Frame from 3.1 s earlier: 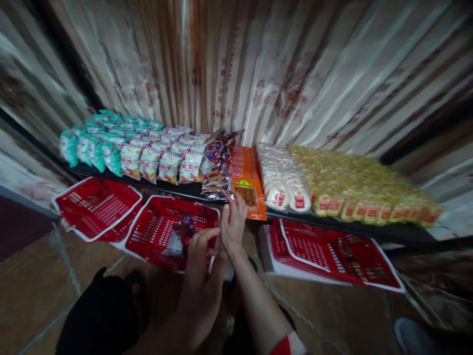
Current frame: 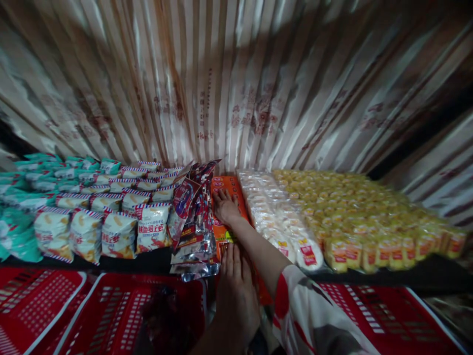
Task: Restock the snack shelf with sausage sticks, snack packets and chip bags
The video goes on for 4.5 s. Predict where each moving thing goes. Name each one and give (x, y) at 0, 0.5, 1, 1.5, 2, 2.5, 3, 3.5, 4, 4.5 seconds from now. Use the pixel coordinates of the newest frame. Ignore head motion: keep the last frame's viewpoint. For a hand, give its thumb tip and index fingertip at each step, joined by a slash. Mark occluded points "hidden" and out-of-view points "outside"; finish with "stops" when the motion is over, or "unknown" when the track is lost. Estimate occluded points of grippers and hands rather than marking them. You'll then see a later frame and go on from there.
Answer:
left hand: (247, 281)/(245, 252) (247, 283)/(243, 250) (253, 277)/(245, 251) (252, 276)/(252, 254) (256, 281)/(249, 262) (256, 276)/(250, 256) (253, 276)/(249, 248) (243, 271)/(242, 245) (245, 266)/(244, 241) (247, 267)/(244, 245)
right hand: (212, 204)/(213, 194) (214, 204)/(215, 195) (214, 202)/(216, 196) (213, 193)/(215, 184) (213, 191)/(214, 185) (217, 190)/(218, 180) (215, 221)/(213, 211) (216, 219)/(215, 206) stops

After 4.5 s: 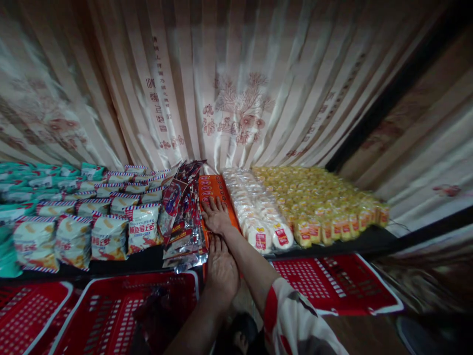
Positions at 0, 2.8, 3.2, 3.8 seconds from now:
dark red and purple snack packet: (155, 314) (153, 330) (161, 327) (160, 329)
left hand: (233, 253)/(229, 235) outside (92, 339)/(107, 322) outside
right hand: (203, 211)/(203, 202) (143, 325)/(145, 317) outside outside

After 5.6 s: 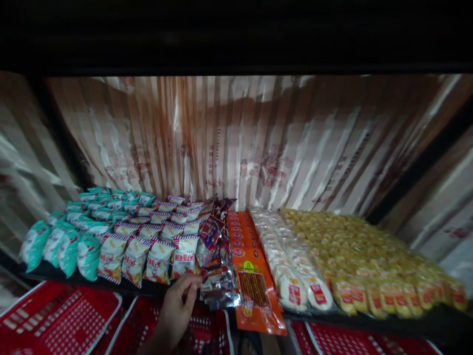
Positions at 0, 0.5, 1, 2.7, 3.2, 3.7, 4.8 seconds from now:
dark red foil snack packet: hidden hidden hidden (249, 233) (245, 246) (243, 239) (244, 238)
dark red foil snack packet: (208, 240) (208, 240) (208, 240) (215, 233) (212, 233) stops
left hand: (195, 282)/(202, 282) (215, 208)/(215, 207) (210, 203)/(208, 209) (223, 242)/(212, 223) (211, 228)/(210, 223) (210, 215)/(211, 218) (216, 223)/(206, 223)

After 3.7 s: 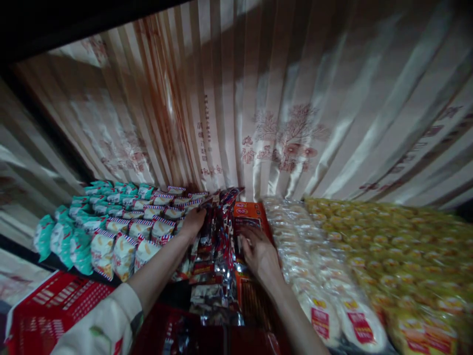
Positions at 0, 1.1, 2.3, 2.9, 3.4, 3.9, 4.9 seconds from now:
dark red foil snack packet: (208, 232) (211, 235) (207, 241) (208, 244) (209, 237) (213, 238) (220, 240)
left hand: (205, 210)/(208, 213) (212, 219)/(202, 218) unknown
right hand: (242, 236)/(238, 230) (209, 251)/(206, 237) (207, 242)/(216, 225) (218, 244)/(216, 241) (217, 243)/(216, 241) (218, 244)/(217, 243) (226, 244)/(228, 231)

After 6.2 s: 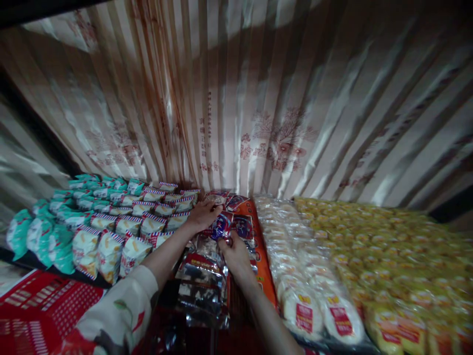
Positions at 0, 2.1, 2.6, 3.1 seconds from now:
dark red foil snack packet: (215, 236) (215, 235) (214, 236) (202, 237)
left hand: (220, 208)/(218, 207) (222, 218)/(215, 205) (214, 215)/(210, 201) (205, 234)/(205, 217)

